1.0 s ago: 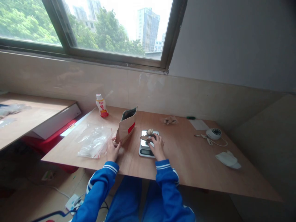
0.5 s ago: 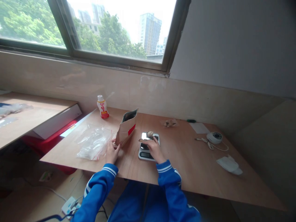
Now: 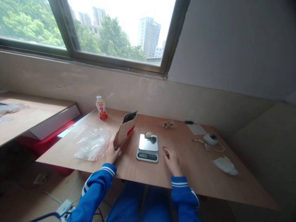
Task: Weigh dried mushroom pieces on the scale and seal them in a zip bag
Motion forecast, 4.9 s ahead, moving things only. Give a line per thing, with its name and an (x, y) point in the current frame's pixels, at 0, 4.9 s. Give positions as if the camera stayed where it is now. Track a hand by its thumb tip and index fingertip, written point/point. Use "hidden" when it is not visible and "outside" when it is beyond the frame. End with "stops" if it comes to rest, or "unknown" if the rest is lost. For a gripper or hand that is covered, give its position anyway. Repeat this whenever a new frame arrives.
brown kraft paper pouch: (126, 129) (133, 139)
right hand: (165, 152)/(162, 148) (136, 140)/(131, 137)

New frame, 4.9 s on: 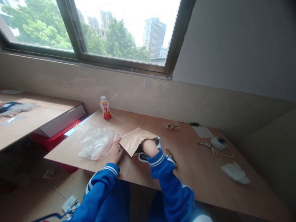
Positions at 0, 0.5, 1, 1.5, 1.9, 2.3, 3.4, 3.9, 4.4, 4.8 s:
brown kraft paper pouch: (136, 140) (135, 140) (134, 139) (132, 136) (131, 133) (134, 131) (132, 132) (130, 131) (134, 134) (136, 144)
flat brown dried mushroom slice: hidden hidden hidden (141, 132) (139, 124) (153, 129) (149, 144) stops
right hand: (138, 141)/(134, 138) (140, 146)/(140, 146) (143, 143)/(142, 143) (141, 134)/(138, 134) (138, 123)/(135, 124) (155, 125)/(154, 124) (166, 156)/(164, 155) (169, 157)/(166, 155) (163, 151)/(160, 148) (150, 141)/(145, 140)

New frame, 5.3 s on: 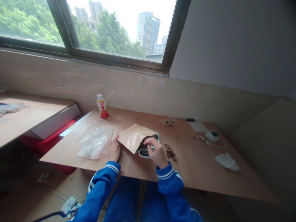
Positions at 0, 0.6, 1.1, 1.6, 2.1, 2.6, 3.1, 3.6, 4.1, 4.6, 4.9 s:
brown kraft paper pouch: (136, 138) (135, 139) (135, 138) (135, 137) (128, 127) stops
small tan dried mushroom piece: hidden hidden (159, 141) (155, 141) (157, 143) (157, 143) (156, 143) (155, 143) (159, 145) (167, 148) hidden
right hand: (150, 144)/(144, 144) (138, 146)/(135, 144) (162, 143)/(162, 141) (156, 140)/(158, 139) (167, 148)/(164, 146) (166, 152)/(162, 150) (152, 144)/(152, 141) (150, 143)/(150, 140) (158, 145)/(157, 142) (168, 145)/(170, 143) (166, 147)/(166, 147)

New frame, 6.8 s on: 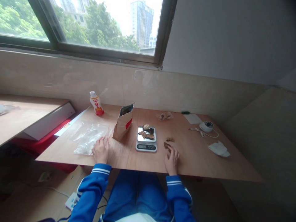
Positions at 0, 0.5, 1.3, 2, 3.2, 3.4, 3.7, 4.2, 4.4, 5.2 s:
small clear zip bag: (96, 137) (98, 137) (135, 135) hidden (132, 141) (133, 141) (132, 141) (132, 143) (132, 143) (139, 149)
left hand: (107, 143)/(105, 138) (104, 143)/(104, 142) (126, 143)/(127, 142) unknown
right hand: (168, 153)/(168, 148) (162, 152)/(160, 149) (148, 139)/(145, 138) (146, 136)/(145, 134) (146, 129)/(146, 124) (146, 130)/(146, 124) (143, 129)/(145, 122) (151, 134)/(150, 129) (150, 132)/(151, 130) (146, 143)/(150, 136)

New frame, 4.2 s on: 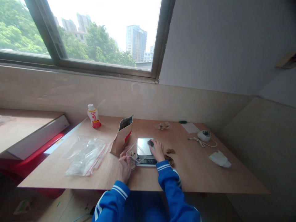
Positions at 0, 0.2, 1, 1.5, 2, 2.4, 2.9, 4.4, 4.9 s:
small clear zip bag: (132, 157) (132, 158) (140, 165) (145, 168) (145, 167) (151, 166) (152, 166) (154, 168) (152, 169)
pale round dried mushroom: hidden hidden hidden (140, 170) (141, 170) (150, 169) (150, 169) (150, 172) (149, 173)
left hand: (127, 158)/(127, 157) (128, 158)/(127, 158) (133, 163)/(132, 161) (136, 157)/(135, 159) (134, 156)/(135, 158) (143, 160)/(143, 159) (141, 159)/(141, 159) (144, 160)/(143, 159) (144, 160)/(142, 161)
right hand: (151, 146)/(150, 140) (151, 144)/(151, 142) (147, 157)/(151, 149) (154, 162)/(154, 154) (156, 161)/(154, 161) (162, 159)/(159, 156) (164, 160)/(161, 159) stops

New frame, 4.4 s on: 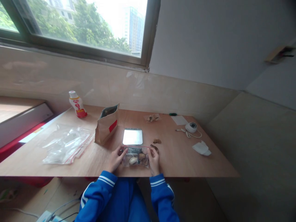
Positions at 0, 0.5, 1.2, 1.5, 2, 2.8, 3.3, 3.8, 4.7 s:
small clear zip bag: (137, 157) (136, 157) (136, 158) (136, 158) (132, 156) (133, 158) (133, 158) (133, 158) (132, 160)
left hand: (127, 149)/(127, 148) (127, 149)/(126, 150) (128, 150)/(128, 149) (128, 151)/(127, 151) (126, 149)/(125, 149) (127, 150)/(127, 150) (128, 149)/(128, 149) (128, 150)/(128, 150) (131, 154)/(132, 156)
right hand: (149, 148)/(147, 148) (147, 149)/(147, 149) (145, 150)/(144, 149) (146, 151)/(145, 150) (141, 149)/(141, 147) (142, 150)/(142, 150) (141, 149)/(141, 149) (141, 150)/(141, 150) (135, 154)/(133, 156)

